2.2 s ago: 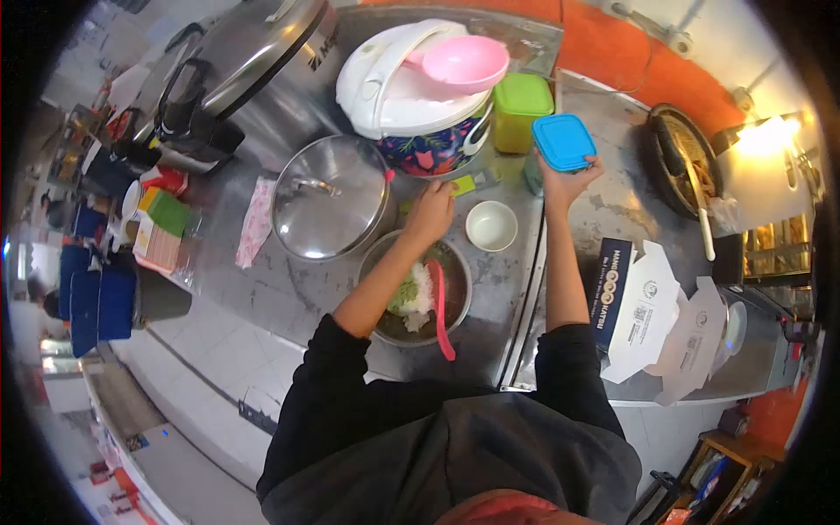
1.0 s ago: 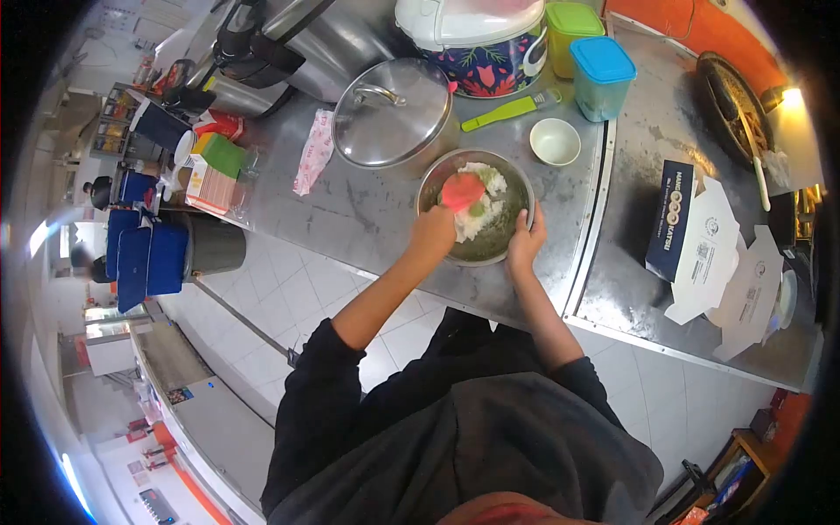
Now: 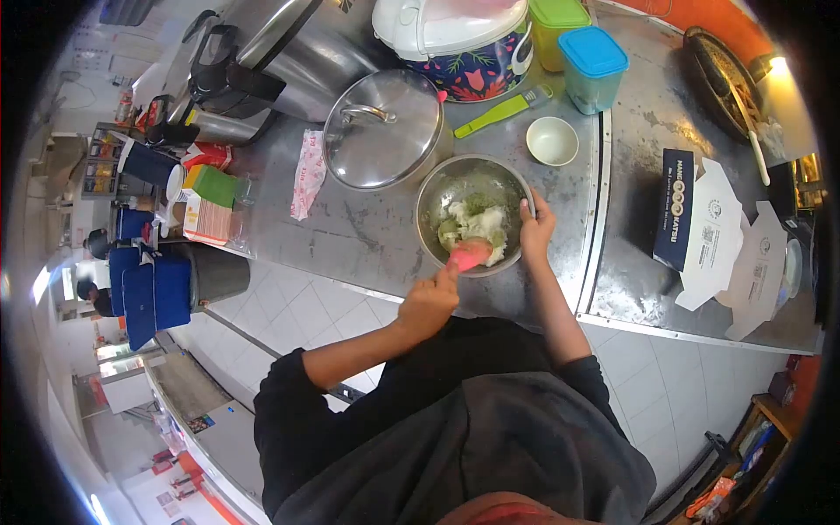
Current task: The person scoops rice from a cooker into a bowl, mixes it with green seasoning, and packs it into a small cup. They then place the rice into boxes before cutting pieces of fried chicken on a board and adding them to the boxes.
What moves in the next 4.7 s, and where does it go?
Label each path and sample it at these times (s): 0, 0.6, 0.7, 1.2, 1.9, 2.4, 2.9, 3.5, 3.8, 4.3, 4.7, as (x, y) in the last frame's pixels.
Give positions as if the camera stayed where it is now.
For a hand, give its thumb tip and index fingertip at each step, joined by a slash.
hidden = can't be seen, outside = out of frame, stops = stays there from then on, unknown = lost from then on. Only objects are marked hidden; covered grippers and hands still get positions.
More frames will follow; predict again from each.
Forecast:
pink rice paddle: (462, 259) (434, 222) (435, 224) (468, 260) (466, 225) (473, 226) (477, 201) (449, 243) (472, 261) (438, 220) (472, 255)
left hand: (442, 283)/(451, 260) (418, 229)/(414, 229) (419, 238)/(414, 237) (455, 263)/(453, 265) (455, 250)/(454, 252) (459, 247)/(456, 248) (443, 221)/(452, 206) (435, 250)/(429, 251) (468, 261)/(462, 269) (427, 236)/(437, 245) (450, 257)/(446, 260)

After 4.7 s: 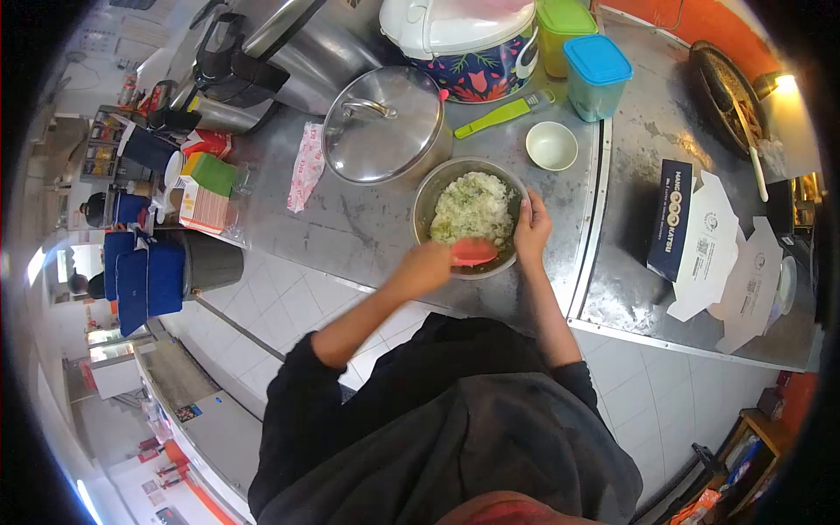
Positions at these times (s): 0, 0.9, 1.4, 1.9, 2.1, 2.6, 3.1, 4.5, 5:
pink rice paddle: (466, 255) (476, 202) (468, 237) (453, 196) (457, 186) (493, 229) (444, 203) (454, 234) (464, 258)
left hand: (443, 256)/(439, 258) (446, 215)/(465, 199) (439, 247)/(457, 232) (432, 203)/(450, 190) (435, 188)/(442, 181) (480, 230)/(486, 241) (437, 223)/(437, 226) (423, 226)/(450, 217) (466, 259)/(462, 257)
right hand: (525, 200)/(525, 190) (526, 187)/(526, 177) (525, 186)/(524, 175) (522, 187)/(523, 175) (522, 187)/(522, 177) (534, 194)/(531, 184) (527, 200)/(529, 188) (521, 184)/(519, 173) (528, 187)/(524, 179)

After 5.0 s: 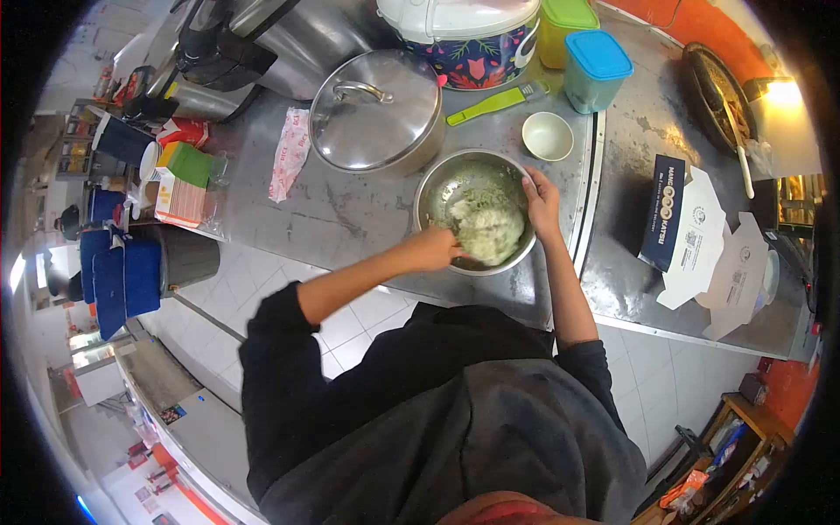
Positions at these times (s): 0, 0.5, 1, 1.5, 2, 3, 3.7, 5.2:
pink rice paddle: (459, 248) (441, 183) (460, 190) (415, 196) (452, 205) (447, 198) (482, 216) (492, 224)
left hand: (462, 249)/(457, 247) (424, 203)/(426, 204) (441, 210)/(437, 213) (411, 219)/(409, 209) (426, 199)/(450, 191) (432, 209)/(433, 222) (467, 235)/(463, 234) (475, 228)/(480, 245)

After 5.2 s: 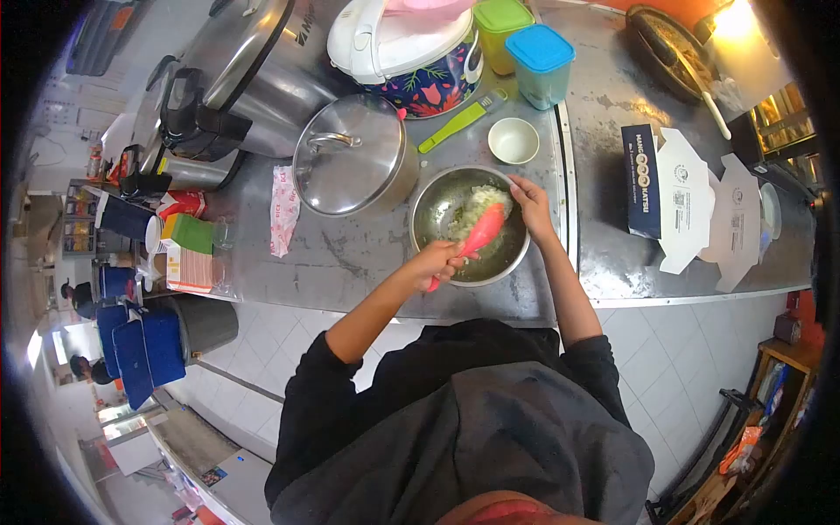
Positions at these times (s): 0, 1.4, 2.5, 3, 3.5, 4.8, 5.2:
pink rice paddle: (478, 236) (438, 196) (476, 253) (450, 237) (474, 221) (424, 256) (475, 242)
left hand: (462, 244)/(471, 258) (417, 213)/(421, 205) (461, 264)/(466, 274) (443, 263)/(440, 263) (464, 245)/(463, 246) (412, 260)/(408, 259) (460, 250)/(472, 261)
right hand: (513, 184)/(507, 178) (520, 217)/(521, 205) (521, 206)/(514, 198) (515, 227)/(516, 213) (515, 224)/(516, 211) (508, 204)/(504, 193) (515, 201)/(509, 191)

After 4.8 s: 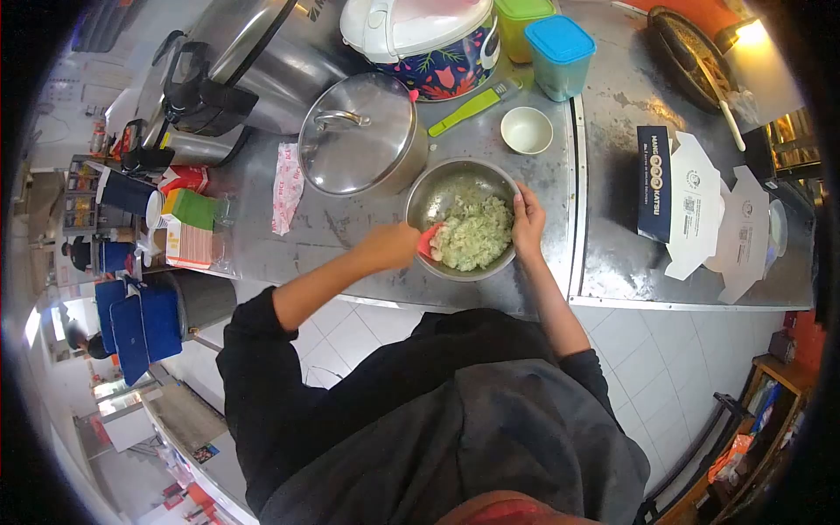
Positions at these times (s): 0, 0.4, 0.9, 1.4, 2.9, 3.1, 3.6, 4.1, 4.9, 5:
pink rice paddle: (428, 241) (481, 230) (461, 225) (471, 220) (457, 215) (448, 193) (440, 206) (418, 185) (453, 176) (436, 175)
left hand: (416, 245)/(411, 243) (466, 238)/(477, 250) (451, 246)/(447, 250) (455, 240)/(451, 240) (438, 222)/(449, 236) (435, 222)/(434, 227) (422, 198)/(407, 196) (409, 196)/(405, 190) (425, 198)/(438, 182) (414, 194)/(422, 182)
right hand: (517, 194)/(514, 183) (525, 191)/(519, 181) (522, 193)/(520, 183) (520, 196)/(519, 185) (524, 181)/(518, 173) (521, 185)/(516, 180) (517, 181)/(516, 172) (513, 180)/(512, 171) stops

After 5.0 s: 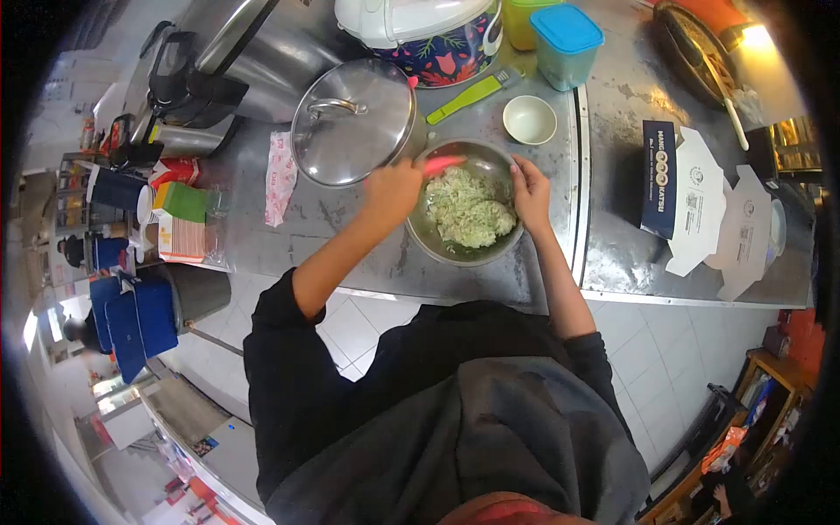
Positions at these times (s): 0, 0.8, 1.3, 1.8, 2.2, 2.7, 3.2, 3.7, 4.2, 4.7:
pink rice paddle: (436, 165) (455, 229) (431, 242) (419, 198) (405, 191) (456, 212) (471, 206) (422, 236) (461, 249) (399, 259)
small white cup: (529, 119) (529, 119) (529, 120) (445, 190) (454, 184) (460, 193) (509, 160) (496, 196) (501, 201) (482, 217)
left hand: (413, 185)/(421, 172) (459, 229)/(458, 240) (428, 248)/(434, 252) (416, 229)/(414, 210) (395, 237)/(388, 205) (438, 236)/(438, 235) (445, 229)/(448, 211) (413, 263)/(412, 258) (456, 260)/(456, 264) (396, 278)/(403, 265)
right hand: (513, 167)/(511, 159) (543, 172)/(539, 162) (510, 140)/(554, 95) (440, 225)/(458, 149) (436, 214)/(474, 145) (445, 226)/(464, 166) (478, 179)/(539, 151) (469, 218)/(525, 184) (475, 222)/(528, 188) (473, 247)/(491, 185)

